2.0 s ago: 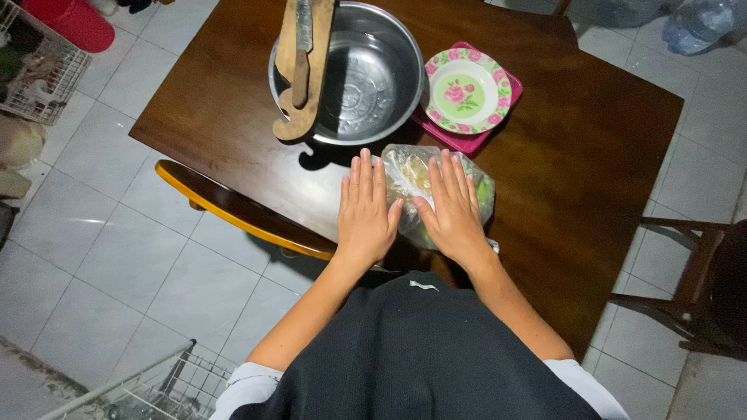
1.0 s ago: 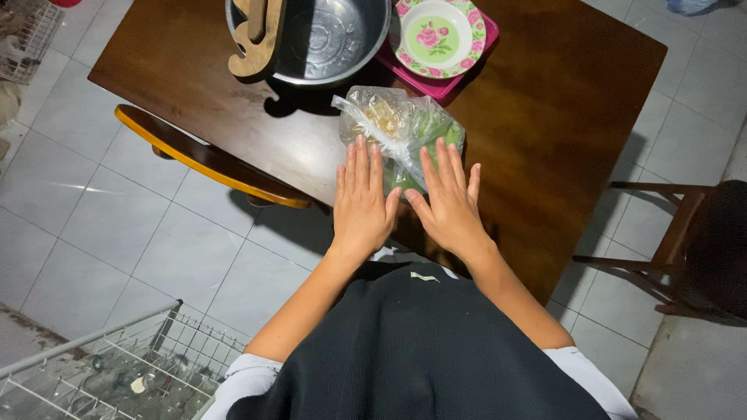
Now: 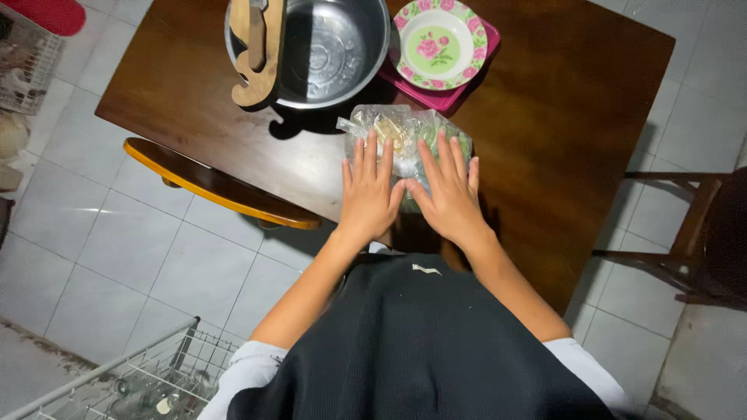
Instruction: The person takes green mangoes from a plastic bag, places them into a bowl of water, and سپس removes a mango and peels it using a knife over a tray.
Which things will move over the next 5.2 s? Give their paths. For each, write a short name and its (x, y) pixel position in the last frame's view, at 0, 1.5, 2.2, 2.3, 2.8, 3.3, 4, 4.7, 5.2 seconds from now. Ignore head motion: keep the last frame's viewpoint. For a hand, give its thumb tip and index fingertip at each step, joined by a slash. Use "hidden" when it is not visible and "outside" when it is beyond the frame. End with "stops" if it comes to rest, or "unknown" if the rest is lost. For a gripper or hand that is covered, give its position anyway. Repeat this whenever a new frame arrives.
clear plastic bag: (406, 152) (400, 169) (392, 168) (397, 170) (409, 170) (422, 169) (432, 163) (430, 166) (418, 158)
pineapple piece: (389, 132) (389, 132) (375, 148) (378, 148) (390, 150) (395, 149) (402, 149) stops
green mango: hidden hidden (393, 195) (396, 195) hidden hidden (436, 179) stops
green mango: hidden hidden (421, 178) (421, 177) hidden hidden hidden (440, 167) (440, 167)
left hand: (404, 185)/(385, 141) (394, 177)/(392, 140) (387, 209)/(369, 200) (380, 211)/(368, 201) (361, 145)/(368, 143) (383, 164)/(389, 163) (389, 189)/(394, 172) (363, 177)/(366, 145) (395, 221)/(415, 201)
right hand: (407, 186)/(423, 144) (439, 190)/(439, 171) (457, 163)/(436, 199) (428, 189)/(427, 213) (423, 210)/(425, 200) (423, 186)/(418, 180) (441, 190)/(439, 147) (466, 171)/(453, 133) (454, 213)/(447, 183)

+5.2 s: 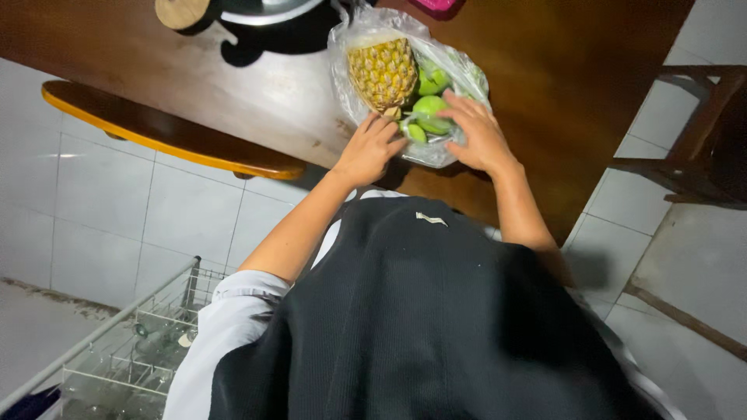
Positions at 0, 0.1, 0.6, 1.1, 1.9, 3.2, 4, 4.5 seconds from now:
green mango: (414, 133) (414, 133) (414, 133) (420, 155) (419, 151) outside stops
green mango: (431, 113) (431, 113) (431, 113) (431, 113) hidden hidden (416, 114) (426, 139)
left hand: (384, 159)/(405, 136) (385, 164)/(399, 151) (373, 140)/(370, 124) (394, 142)/(398, 118) (413, 143)/(393, 114) (333, 52)/(332, 21) (411, 143)/(419, 133) (399, 150)/(411, 113)
right hand: (448, 146)/(440, 112) (449, 144)/(439, 121) (448, 124)/(446, 121) (421, 133)/(415, 110) (425, 143)/(424, 110) (340, 35)/(348, 7) (422, 133)/(424, 104) (421, 156)/(438, 121)

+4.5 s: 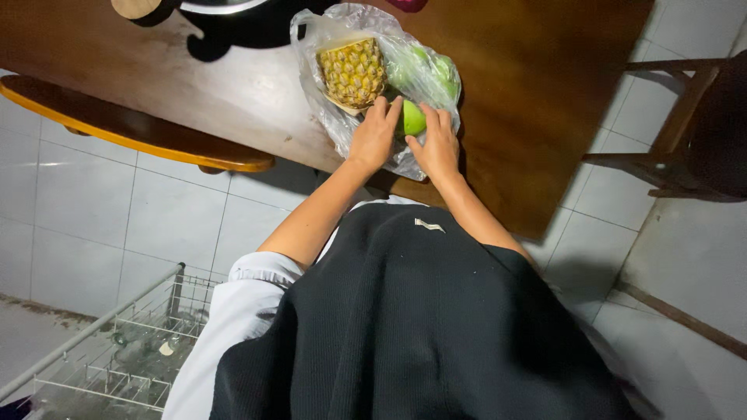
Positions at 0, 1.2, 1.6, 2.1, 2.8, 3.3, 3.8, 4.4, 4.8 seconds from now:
green mango: (410, 117) outside outside outside stops
green mango with long stem: (445, 75) hidden hidden hidden hidden (445, 83) (438, 87) (470, 80) (424, 41)
left hand: (386, 135)/(398, 98) (320, 33)/outside (316, 25)/outside (322, 28)/outside (398, 102)/(397, 90) (411, 126)/(424, 105) (419, 121)/(430, 91) (446, 108)/(447, 70) (410, 84)/(394, 38)
right hand: (408, 141)/(423, 105) (329, 28)/outside (321, 24)/outside (322, 21)/outside (427, 96)/(426, 86) (436, 97)/(452, 67) (435, 111)/(449, 73) (461, 107)/(482, 62) (426, 77)/(451, 30)

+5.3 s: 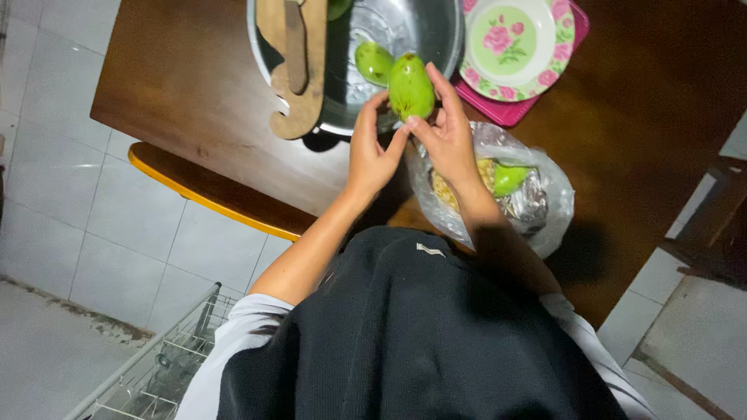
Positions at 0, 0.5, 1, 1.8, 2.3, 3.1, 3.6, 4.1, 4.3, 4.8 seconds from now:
green mango with long stem: (411, 87) (381, 90) (355, 93) stops
green mango: (509, 178) (509, 178) (509, 178) (509, 178) (516, 186) (527, 198) (451, 173) (390, 128) (385, 121) (380, 75)
left hand: (406, 126)/(388, 91) (381, 128)/(376, 118) (402, 144)/(392, 126) (517, 210)/(519, 198) (510, 182)/(507, 164) (529, 226)/(527, 192) (449, 206)/(443, 180) (377, 153)/(372, 123) (375, 152)/(371, 124) (376, 156)/(372, 129)
right hand: (409, 119)/(432, 63) (384, 109)/(388, 74) (408, 132)/(417, 100) (526, 196)/(531, 183) (513, 198)/(524, 172) (536, 219)/(558, 186) (444, 200)/(470, 158) (377, 149)/(397, 116) (381, 144)/(394, 123) (381, 150)/(397, 114)

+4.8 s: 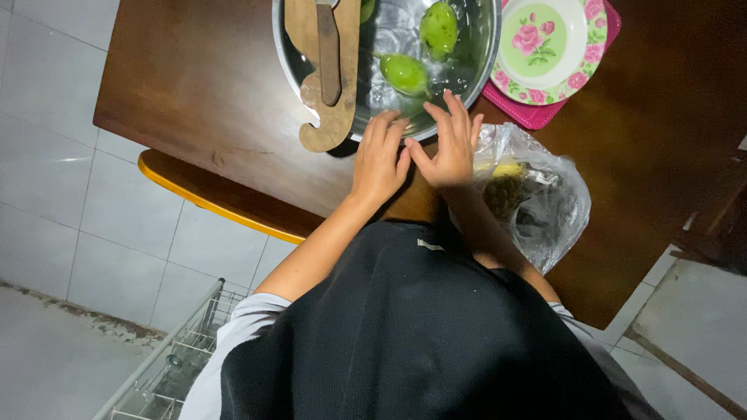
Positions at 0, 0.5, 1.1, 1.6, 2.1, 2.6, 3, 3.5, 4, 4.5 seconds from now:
clear plastic bag: (522, 196) (522, 196) (514, 190) (584, 176) (620, 165) (635, 181) stops
pineapple piece: (505, 189) (505, 189) (489, 174) (566, 163) (605, 147) (624, 167) stops
floral plate: (543, 43) (543, 43) (543, 43) (543, 43) (543, 43) (543, 43) (543, 43) (534, 136) (499, 165) (509, 163)
pink plastic tray: (531, 112) (531, 112) (531, 112) (531, 112) (531, 112) (531, 112) (531, 112) (508, 147) (463, 163) (440, 172)
left hand: (406, 149)/(404, 121) (460, 186)/(469, 167) (489, 203)/(462, 140) (563, 191)/(531, 132) (599, 174)/(573, 114) (535, 143)/(539, 123) (512, 154)/(528, 127) (506, 210)/(503, 208) (477, 229)/(468, 231) (462, 214)/(451, 233)
right hand: (410, 142)/(428, 105) (477, 178)/(493, 149) (485, 217)/(532, 173) (552, 198)/(606, 161) (584, 181)/(640, 150) (566, 170)/(578, 137) (541, 160)/(545, 130) (528, 194)/(532, 193) (511, 204)/(510, 199) (523, 212)/(518, 202)

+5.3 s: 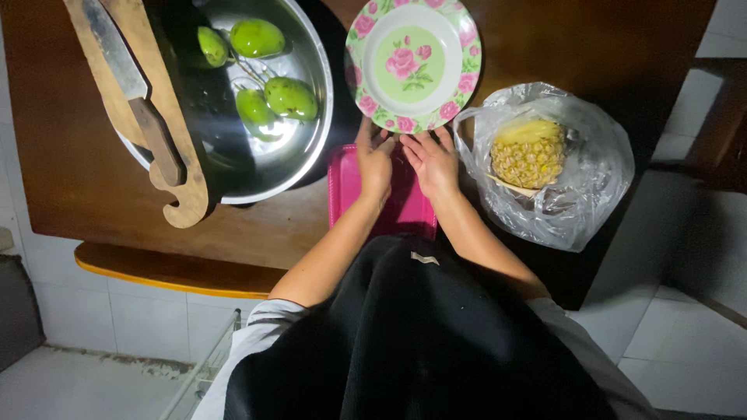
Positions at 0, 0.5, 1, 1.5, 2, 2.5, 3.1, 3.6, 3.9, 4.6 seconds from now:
green mango: (291, 98) (291, 98) (291, 98) (291, 98) (291, 98) (291, 98) (291, 98) (322, 129) (332, 128) (297, 151)
floral plate: (412, 63) (400, 112) stops
pink plastic tray: (383, 196) (383, 196) (361, 201) (356, 195) (387, 224) stops
wooden-handled knife: (137, 99) (137, 99) (137, 99) (137, 99) (137, 99) (147, 134) (308, 131) (331, 133) (334, 137) (317, 140)
left hand: (391, 143)/(374, 110) (388, 221)/(382, 201) (373, 256)/(371, 238) (365, 251)/(358, 243) (294, 245)/(286, 237) (212, 192)/(171, 172) (288, 211)/(283, 196) (331, 135)/(304, 114) (346, 139)/(326, 115) (314, 147)/(291, 140)
right hand: (422, 131)/(427, 120) (397, 208)/(384, 199) (408, 266)/(393, 254) (376, 270)/(373, 262) (300, 242)/(288, 229) (220, 176)/(203, 160) (306, 153)/(303, 128) (323, 145)/(334, 128) (329, 151)/(335, 129) (311, 153)/(313, 125)

